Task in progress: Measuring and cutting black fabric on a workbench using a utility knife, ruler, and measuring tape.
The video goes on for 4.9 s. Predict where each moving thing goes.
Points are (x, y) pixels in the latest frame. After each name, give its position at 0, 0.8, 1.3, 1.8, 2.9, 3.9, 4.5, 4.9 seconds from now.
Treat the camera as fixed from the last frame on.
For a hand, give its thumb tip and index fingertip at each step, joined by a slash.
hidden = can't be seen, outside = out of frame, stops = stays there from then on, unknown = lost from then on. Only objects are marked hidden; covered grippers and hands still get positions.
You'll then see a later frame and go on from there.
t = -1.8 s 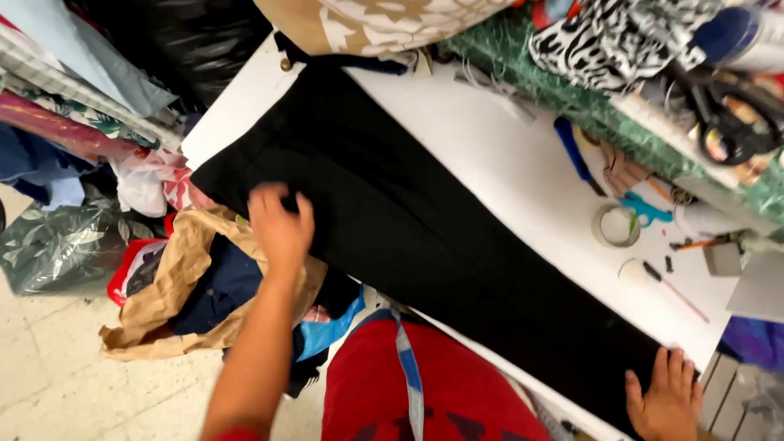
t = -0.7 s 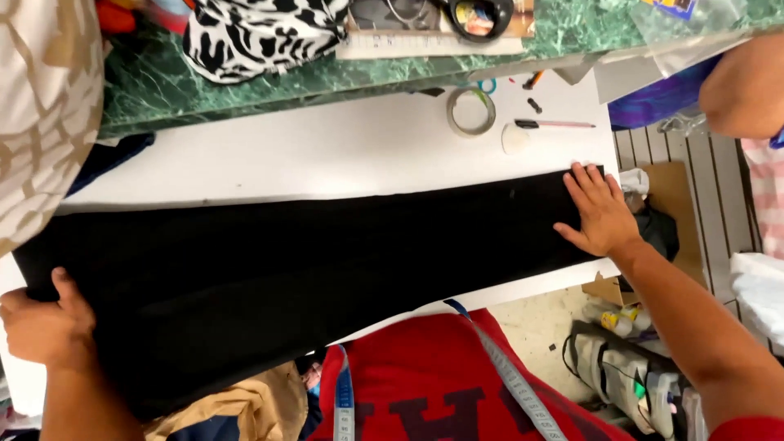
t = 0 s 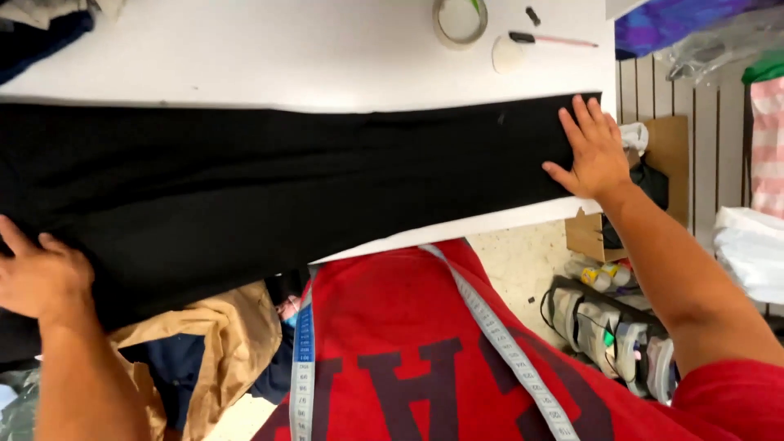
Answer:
black trousers: (270, 190) (356, 183) stops
blue and white measuring tape: (303, 355) (303, 355) (303, 355) (303, 355) (303, 355) (565, 263) (681, 220) (667, 206)
left hand: (44, 236)/outside (526, 221)/(544, 190) (577, 205)/(593, 179) (571, 209)/(575, 179) (602, 212)/(620, 184) (484, 253)/(488, 233) (598, 161)/(589, 126) (619, 148)/(611, 112)
right hand: (546, 164)/(562, 110) (588, 147)/(586, 127) (610, 190)/(608, 181) (625, 171)/(617, 174) (599, 132)/(605, 90) (561, 263)/(532, 219) (650, 109)/(638, 104) (628, 122)/(623, 101)

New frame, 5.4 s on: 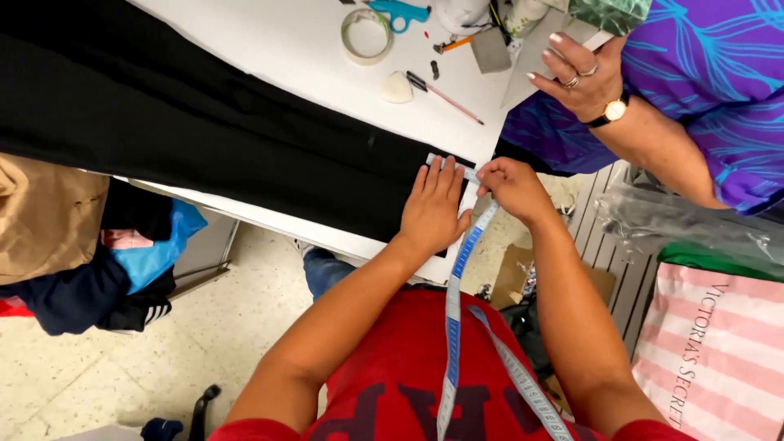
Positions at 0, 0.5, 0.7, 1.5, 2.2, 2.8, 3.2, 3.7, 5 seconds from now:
white tailor's chalk: (397, 87) (397, 87) (397, 87) (397, 87) (397, 87) (397, 87) (397, 87) (397, 87) (439, 143)
right hand: (483, 177)/(477, 177) (482, 171)/(478, 171) (483, 170)/(481, 170) (484, 171)/(480, 173) (483, 170)/(482, 174) (483, 172)/(479, 175) (484, 172)/(481, 177) (481, 172)/(480, 177) (438, 149)/(430, 146)

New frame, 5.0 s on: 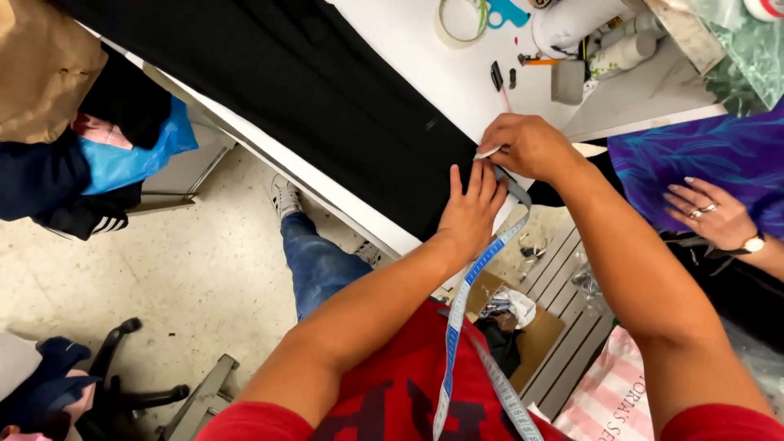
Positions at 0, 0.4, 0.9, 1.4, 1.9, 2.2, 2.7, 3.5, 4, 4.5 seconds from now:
blue and white measuring tape: (464, 288) (462, 292) (460, 294) (466, 286) (463, 289) (461, 289) (459, 276) (416, 318) (407, 321) (420, 320)
white tailor's chalk: (489, 152) (489, 147) (499, 131) (494, 147) (490, 151) (500, 134) (498, 194) (494, 295) (495, 287) (496, 279)
left hand: (493, 233)/(503, 178) (494, 232)/(503, 179) (493, 230)/(504, 178) (495, 236)/(506, 179) (493, 233)/(505, 177) (493, 231)/(504, 179) (501, 233)/(503, 178) (440, 280)/(463, 251) (448, 275)/(466, 260) (452, 252)/(455, 246)
right hand: (485, 157)/(480, 152) (486, 154)/(485, 149) (500, 140)/(490, 134) (488, 158)/(488, 147) (488, 161)/(487, 151) (504, 138)/(498, 133) (516, 186)/(519, 189) (475, 253)/(475, 272) (474, 260)/(478, 256) (477, 249)/(476, 236)

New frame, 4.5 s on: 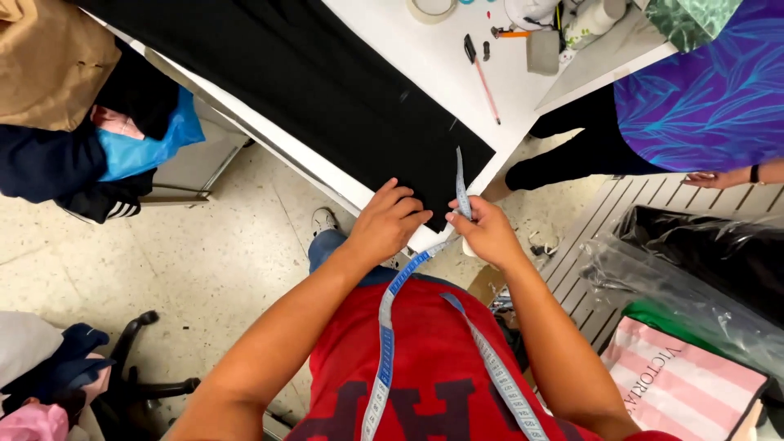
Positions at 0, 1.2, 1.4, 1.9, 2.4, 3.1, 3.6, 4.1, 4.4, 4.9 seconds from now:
blue and white measuring tape: (394, 288) (406, 321) (407, 317) (407, 315) (401, 312) (401, 307) (384, 303) (373, 310) (372, 315) (376, 307)
white tailor's chalk: (469, 247) (466, 267) (466, 266) (464, 266) (462, 266) (460, 263) (508, 222) (404, 195) (402, 195) (409, 192)
left hand: (425, 219)/(429, 214) (423, 251)/(439, 225) (425, 250)/(436, 225) (424, 249)/(435, 221) (423, 249)/(438, 221) (424, 251)/(435, 221) (439, 267)/(440, 221) (427, 249)/(438, 221) stops
right hand: (450, 218)/(450, 205) (450, 237)/(449, 250) (451, 237)/(453, 247) (449, 233)/(451, 245) (449, 234)/(452, 245) (449, 234)/(451, 244) (520, 182)/(500, 201) (409, 195)/(399, 194) (406, 192)/(397, 195) (412, 189)/(408, 192)

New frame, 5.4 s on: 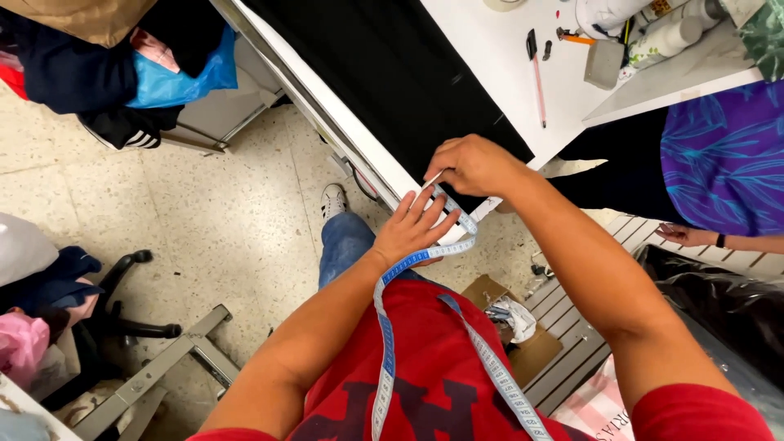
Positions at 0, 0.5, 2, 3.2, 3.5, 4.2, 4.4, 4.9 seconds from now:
blue and white measuring tape: (386, 279) (391, 284) (243, 173) stops
white tailor's chalk: (432, 180) (529, 197) hidden hidden hidden hidden hidden hidden
silver metal ruler: hidden hidden outside (456, 81) (451, 120) (455, 139) stops
left hand: (447, 255)/(460, 211) (443, 249)/(458, 212) outside (380, 166)/(390, 184) (383, 165)/(425, 169) (451, 147)/(483, 114) (451, 148)/(485, 118) (438, 158)/(484, 116)
right hand: (439, 173)/(431, 180) (534, 191)/(524, 184) (323, 11)/(327, 15) (419, 189)/(409, 173) (371, 193)/(393, 174) (389, 207)/(411, 190) (390, 205)/(412, 188) (375, 195)/(411, 186)

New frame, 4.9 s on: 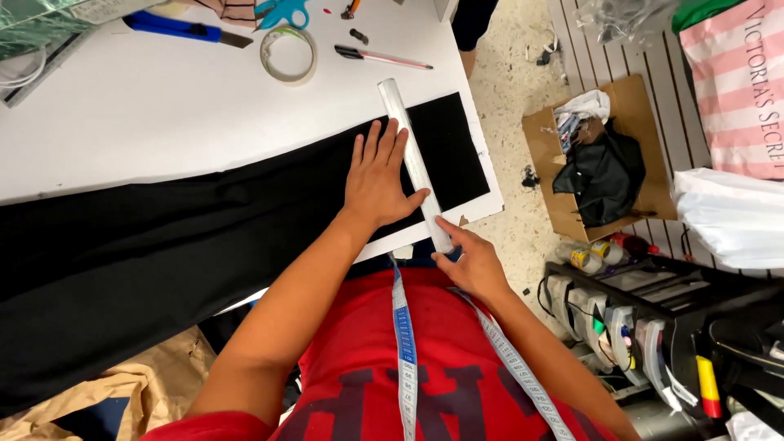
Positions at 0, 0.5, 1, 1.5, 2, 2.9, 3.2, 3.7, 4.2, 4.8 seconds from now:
white tailor's chalk: hidden hidden hidden hidden (448, 168) (435, 174) (415, 121) (413, 89) (413, 92) (459, 216)
right hand: (435, 255)/(438, 219) (439, 258)/(436, 220) (443, 259)/(437, 227) (461, 256)/(449, 233) (452, 171)/(457, 155) (437, 178)/(442, 164) (412, 127)/(418, 113) (414, 94)/(416, 80) (413, 96)/(412, 83) (461, 222)/(462, 208)

